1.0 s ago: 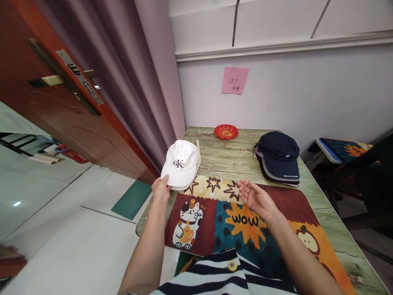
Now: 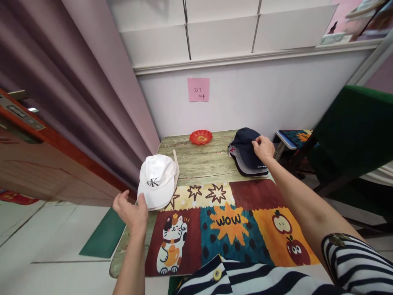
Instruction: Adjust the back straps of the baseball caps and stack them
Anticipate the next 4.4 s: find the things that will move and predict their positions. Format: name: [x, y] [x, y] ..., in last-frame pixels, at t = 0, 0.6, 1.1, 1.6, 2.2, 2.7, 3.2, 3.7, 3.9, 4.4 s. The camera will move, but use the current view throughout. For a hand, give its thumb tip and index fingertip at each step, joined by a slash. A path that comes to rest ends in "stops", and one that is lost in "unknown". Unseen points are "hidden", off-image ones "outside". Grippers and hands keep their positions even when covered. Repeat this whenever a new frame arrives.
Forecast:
navy baseball cap: [248, 147] [235, 176] [232, 182] [223, 201] [218, 197] [215, 200] [218, 201] [218, 199] [214, 191] [215, 202]
left hand: [143, 193]/[131, 189] [212, 165]/[214, 166] [222, 174]/[218, 168] [221, 180]/[216, 179] [213, 180]/[212, 183] [212, 175]/[211, 179] [217, 186]/[213, 184] [218, 181]/[212, 179] [187, 167]/[198, 170] [200, 217]/[204, 206]
right hand: [254, 142]/[255, 143] [251, 167]/[256, 169] [242, 194]/[241, 193] [222, 180]/[225, 189] [230, 172]/[234, 182] [232, 201]/[230, 199] [233, 185]/[233, 182] [235, 184]/[235, 180] [239, 175]/[238, 171] [242, 170]/[238, 169]

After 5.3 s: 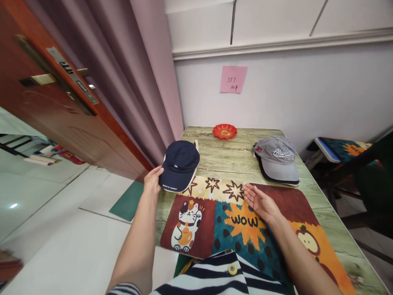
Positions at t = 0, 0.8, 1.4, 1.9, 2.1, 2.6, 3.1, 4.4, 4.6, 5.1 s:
gray Always baseball cap: [278, 158] [276, 155] [274, 155] [284, 148] [266, 167] [255, 159] [239, 185] stops
left hand: [165, 169]/[162, 166] [187, 170]/[165, 162] [187, 170]/[165, 163] [194, 168]/[172, 157] [220, 167]/[224, 172] [245, 150]/[243, 147] [240, 174]/[237, 173] [244, 174]/[239, 173] [244, 175]/[240, 168] [240, 174]/[241, 171]
right hand: [252, 187]/[248, 184] [279, 156]/[280, 157] [281, 148]/[282, 148] [300, 140]/[304, 141] [285, 156]/[289, 158] [261, 184]/[260, 185] [257, 173]/[249, 172] [243, 169]/[243, 174] [244, 169]/[245, 174] [241, 168]/[244, 171]

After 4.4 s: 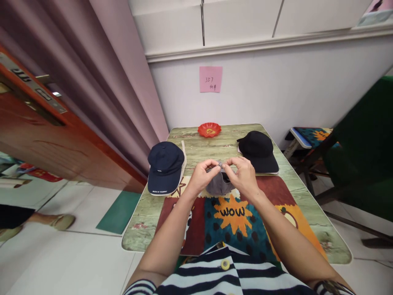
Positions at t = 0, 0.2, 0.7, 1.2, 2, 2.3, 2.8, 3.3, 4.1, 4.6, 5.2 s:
gray Always baseball cap: [219, 182] [220, 182] [220, 183] [221, 183] [219, 182] [219, 177] [215, 175] [219, 196] [163, 150] [160, 165] [162, 161]
left hand: [224, 169]/[220, 168] [224, 170]/[221, 164] [221, 170]/[222, 166] [220, 170]/[222, 166] [219, 170]/[217, 163] [214, 166]/[211, 159] [205, 152]/[200, 147] [198, 177]/[209, 182] [151, 162]/[148, 160] [157, 173]/[138, 171] unknown
right hand: [223, 165]/[224, 169] [224, 164]/[225, 169] [221, 164]/[225, 166] [226, 162]/[226, 171] [225, 163]/[226, 172] [239, 157]/[237, 167] [228, 183]/[226, 177] [240, 159]/[236, 162] [233, 180]/[229, 180] [231, 182]/[230, 181] [258, 144]/[268, 140]

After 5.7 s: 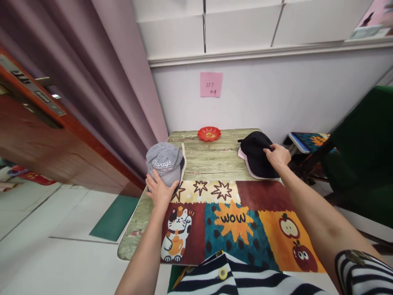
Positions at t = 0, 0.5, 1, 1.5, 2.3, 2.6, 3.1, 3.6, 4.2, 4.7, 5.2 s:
black baseball cap: [258, 153] [234, 161] [237, 156] [229, 181] [224, 183] [224, 180] [224, 180] [224, 180] [225, 180] [229, 177] [231, 193]
left hand: [177, 180]/[153, 170] [205, 168]/[208, 168] [227, 155]/[222, 152] [223, 175]/[221, 172] [225, 178]/[224, 176] [222, 172]/[220, 173] [225, 176]/[226, 171] [224, 176]/[224, 171] [221, 175]/[221, 169] [218, 167]/[214, 163] [202, 151]/[197, 148]
right hand: [265, 149]/[269, 147] [249, 165]/[251, 165] [244, 178]/[244, 172] [248, 170]/[245, 164] [231, 170]/[227, 172] [230, 170]/[229, 171] [229, 172]/[229, 176] [228, 172]/[225, 170] [231, 171]/[226, 167] [250, 163]/[246, 169] [252, 174]/[247, 168]

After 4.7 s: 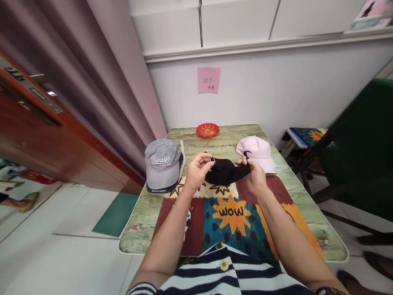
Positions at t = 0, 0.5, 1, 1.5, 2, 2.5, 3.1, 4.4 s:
black baseball cap: [225, 171] [225, 184] [220, 182] [213, 162] [162, 162] [162, 162] [162, 159] [164, 163]
pink baseball cap: [258, 152] [258, 152] [258, 152] [258, 152] [258, 152] [258, 152] [254, 152] [238, 178]
left hand: [215, 162]/[211, 158] [198, 145]/[194, 143] [196, 194]/[200, 199] [191, 169]/[192, 167] [152, 177]/[152, 177] [151, 177]/[129, 177] [173, 175]/[148, 169] [229, 170]/[226, 167]
right hand: [247, 158]/[243, 164] [248, 168]/[243, 162] [241, 168]/[237, 165] [238, 170]/[234, 171] [225, 180]/[223, 182] [243, 173]/[243, 175] [256, 146]/[263, 147] [252, 175]/[249, 171]

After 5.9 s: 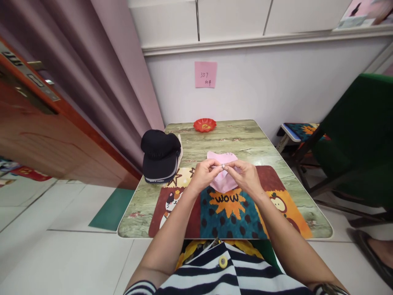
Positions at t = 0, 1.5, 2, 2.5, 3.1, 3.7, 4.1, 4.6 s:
pink baseball cap: [223, 173] [224, 177] [223, 176] [227, 174] [224, 173] [225, 183] [224, 179] [153, 134]
left hand: [224, 169]/[222, 170] [225, 174]/[224, 168] [225, 175]/[223, 170] [215, 169]/[212, 163] [206, 180]/[207, 169] [195, 158]/[200, 161] [208, 187]/[208, 183] [147, 153]/[143, 151]
right hand: [225, 167]/[224, 169] [226, 171]/[227, 170] [230, 170]/[231, 173] [242, 164]/[239, 168] [241, 181]/[240, 173] [243, 157]/[241, 153] [243, 166]/[242, 164] [238, 169]/[235, 168]

